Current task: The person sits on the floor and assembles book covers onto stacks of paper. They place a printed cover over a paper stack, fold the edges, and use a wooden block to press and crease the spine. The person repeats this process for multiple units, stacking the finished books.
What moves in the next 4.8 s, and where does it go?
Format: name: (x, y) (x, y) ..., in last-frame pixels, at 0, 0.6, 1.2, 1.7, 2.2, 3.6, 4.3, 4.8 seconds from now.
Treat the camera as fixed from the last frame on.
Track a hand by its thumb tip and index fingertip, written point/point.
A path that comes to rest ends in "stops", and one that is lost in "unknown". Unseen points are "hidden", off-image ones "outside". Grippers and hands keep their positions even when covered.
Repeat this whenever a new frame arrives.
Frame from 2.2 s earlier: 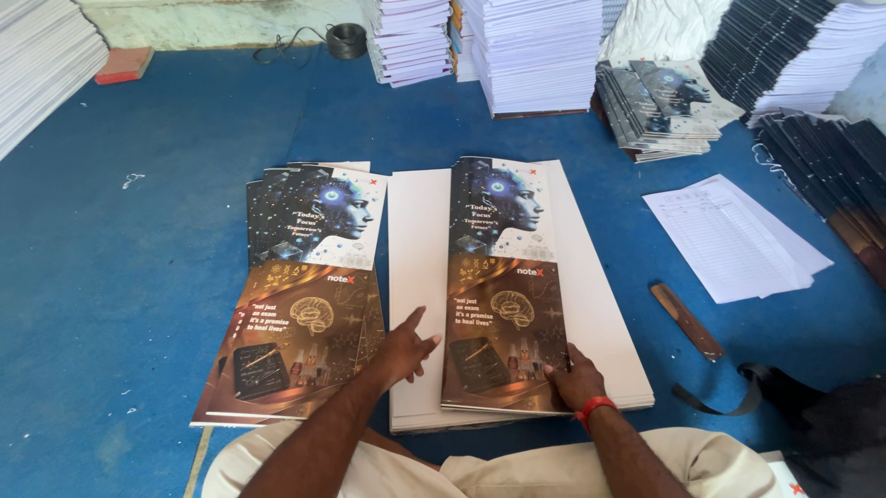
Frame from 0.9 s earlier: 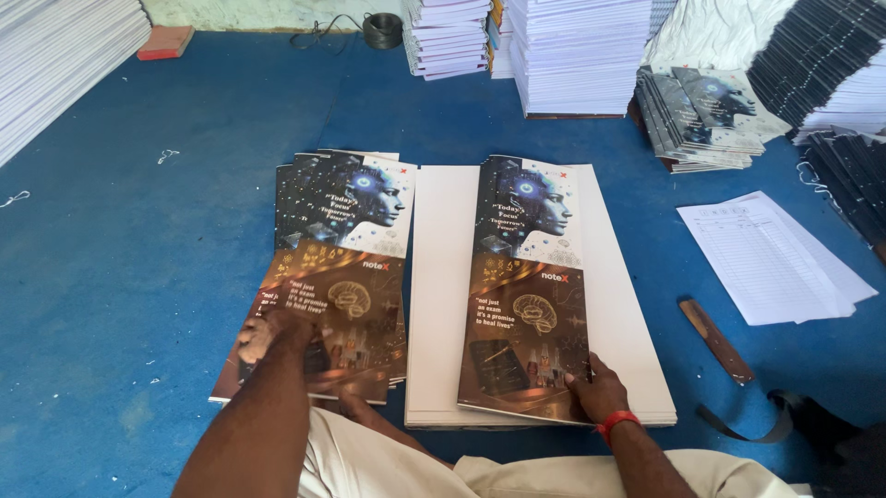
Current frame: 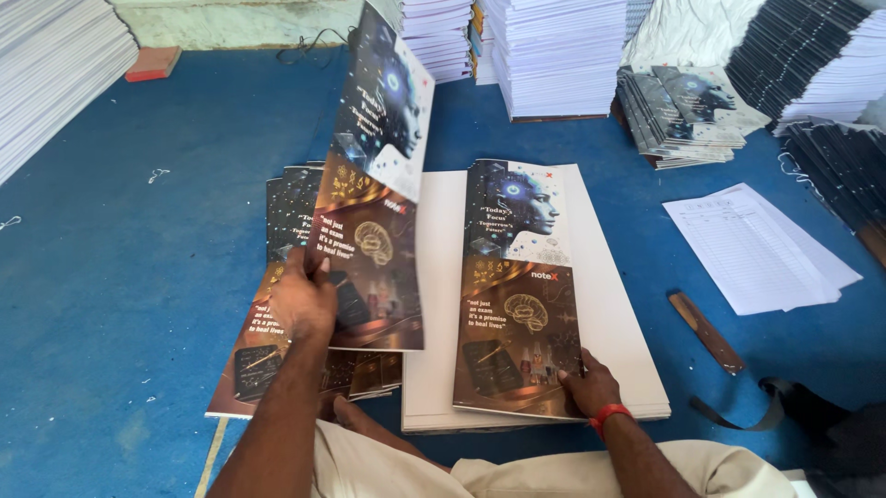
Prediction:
printed noteX booklet: (371, 194) (444, 222) (478, 258) (509, 270) (519, 275) stops
printed noteX booklet: (287, 263) (287, 263) (287, 263) (287, 263) (287, 263) (324, 276) (331, 226) (383, 187)
left hand: (326, 262)/(310, 257) (390, 277)/(381, 271) (431, 315)/(423, 299) (463, 351)/(444, 305) (448, 338)/(434, 290) (306, 343)/(230, 335) (295, 277)/(275, 279) (332, 258)/(327, 264)
right hand: (562, 373)/(575, 350) (561, 371)/(574, 351) (567, 365)/(578, 344) (541, 373)/(567, 355) (554, 381)/(571, 351) (559, 381)/(585, 347) stops

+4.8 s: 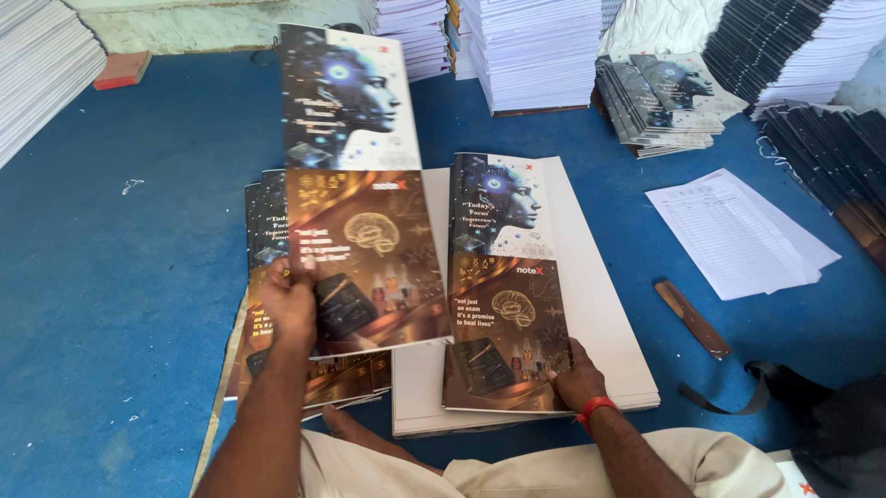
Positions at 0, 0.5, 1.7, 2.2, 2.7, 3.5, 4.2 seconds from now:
printed noteX booklet: (360, 187) (434, 235) (489, 276) (500, 272) stops
printed noteX booklet: hidden (305, 275) (305, 275) (305, 275) (305, 275) (313, 271) (326, 222)
left hand: (312, 261)/(307, 268) (379, 280)/(373, 284) (429, 343)/(426, 338) (421, 333)/(418, 323) (353, 316)/(339, 303) (316, 349)/(241, 336) (291, 292)/(271, 269)
right hand: (550, 373)/(568, 337) (549, 374)/(569, 337) (522, 384)/(559, 339) (550, 371)/(569, 336) stops

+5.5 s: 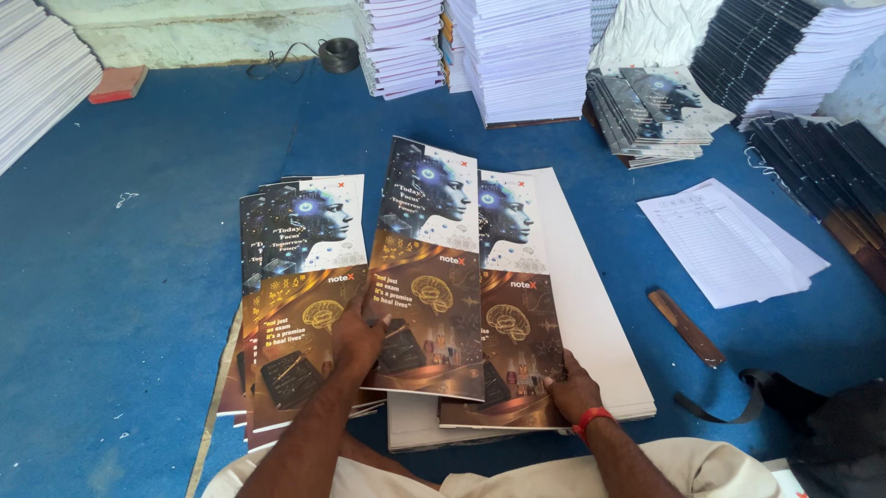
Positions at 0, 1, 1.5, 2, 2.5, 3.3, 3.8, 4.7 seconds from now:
printed noteX booklet: (426, 257) (471, 280) (494, 286) stops
printed noteX booklet: (309, 286) (309, 286) (309, 286) (309, 286) (311, 285) (339, 256) (375, 199) (440, 248)
left hand: (389, 319)/(365, 296) (430, 357)/(417, 351) (428, 347)/(420, 340) (367, 323)/(360, 318) (315, 356)/(254, 348) (318, 308)/(294, 300) (325, 280)/(320, 272) (388, 303)/(382, 281)
right hand: (547, 379)/(565, 348) (522, 383)/(556, 354) (542, 382)/(560, 351) stops

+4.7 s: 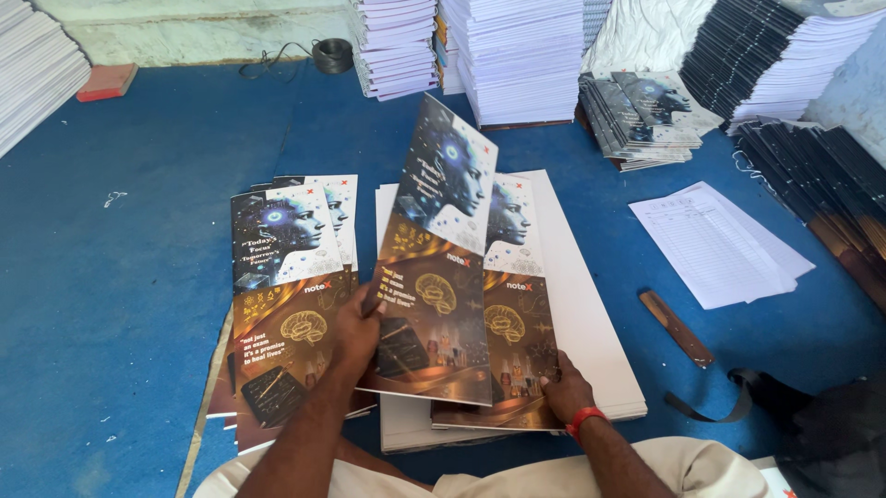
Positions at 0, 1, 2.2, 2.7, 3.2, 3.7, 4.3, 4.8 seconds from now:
printed noteX booklet: (436, 249) (476, 288) (485, 288) stops
printed noteX booklet: (288, 293) (288, 293) (288, 293) (288, 293) (285, 291) (312, 281) (331, 262) (323, 236)
left hand: (384, 303)/(378, 281) (442, 359)/(415, 315) (434, 351)/(408, 323) (317, 320)/(258, 305) (320, 358)/(239, 354) (297, 346)/(260, 346) (307, 311)/(282, 309) (292, 288)/(269, 261)
right hand: (543, 379)/(559, 350) (517, 377)/(547, 356) (533, 378)/(555, 351) stops

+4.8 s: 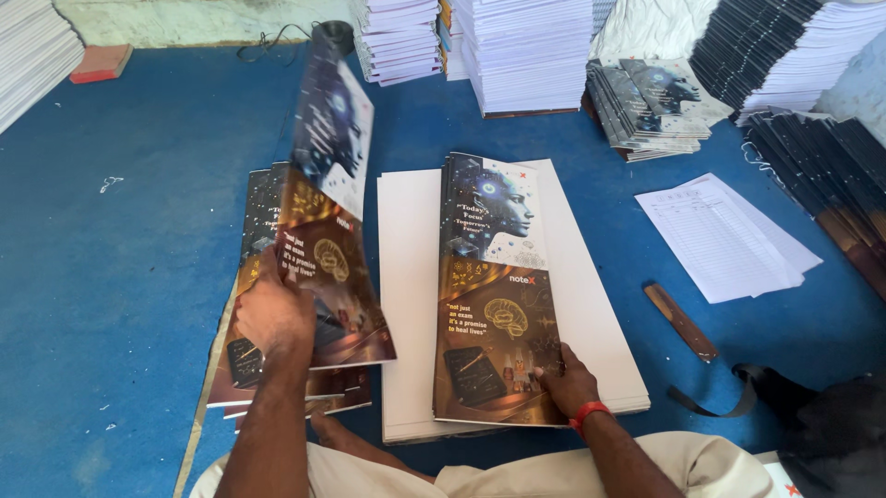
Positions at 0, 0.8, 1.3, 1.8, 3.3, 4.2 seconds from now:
printed noteX booklet: (330, 221) (451, 260) (488, 274) (496, 278) stops
left hand: (295, 276)/(272, 248) (410, 309)/(398, 287) (441, 332)/(430, 313) (429, 332)/(424, 316) (452, 389)/(439, 382) (457, 394)/(438, 378)

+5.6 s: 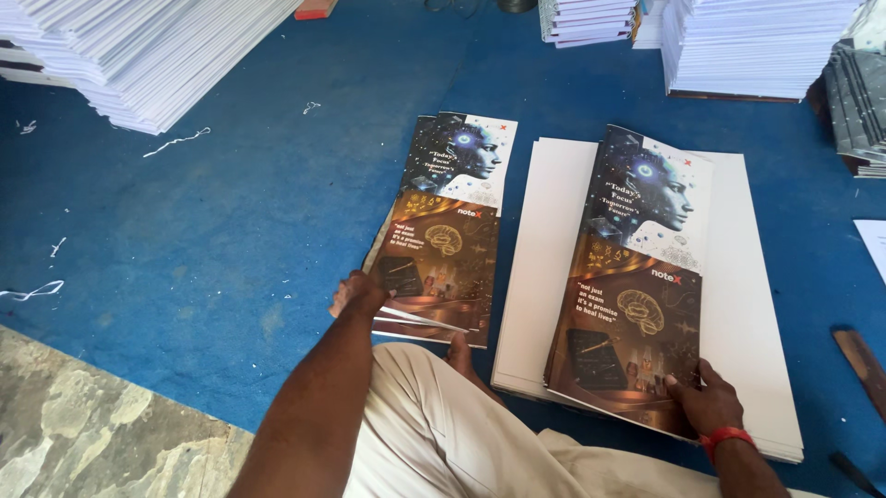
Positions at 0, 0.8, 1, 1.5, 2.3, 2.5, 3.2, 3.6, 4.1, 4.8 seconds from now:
printed noteX booklet: (446, 212) (461, 177) (485, 152) (568, 207) (582, 207) (609, 242) (648, 271) (651, 272) (641, 267) (637, 266)
left hand: (393, 291)/(358, 280) (389, 243)/(388, 232) (401, 232)/(402, 220) (501, 279)/(502, 273) (521, 292)/(512, 261) (532, 307)/(526, 279) (569, 356)/(560, 344) (574, 371)/(562, 352) (531, 313)/(521, 285) (410, 274)/(395, 270)

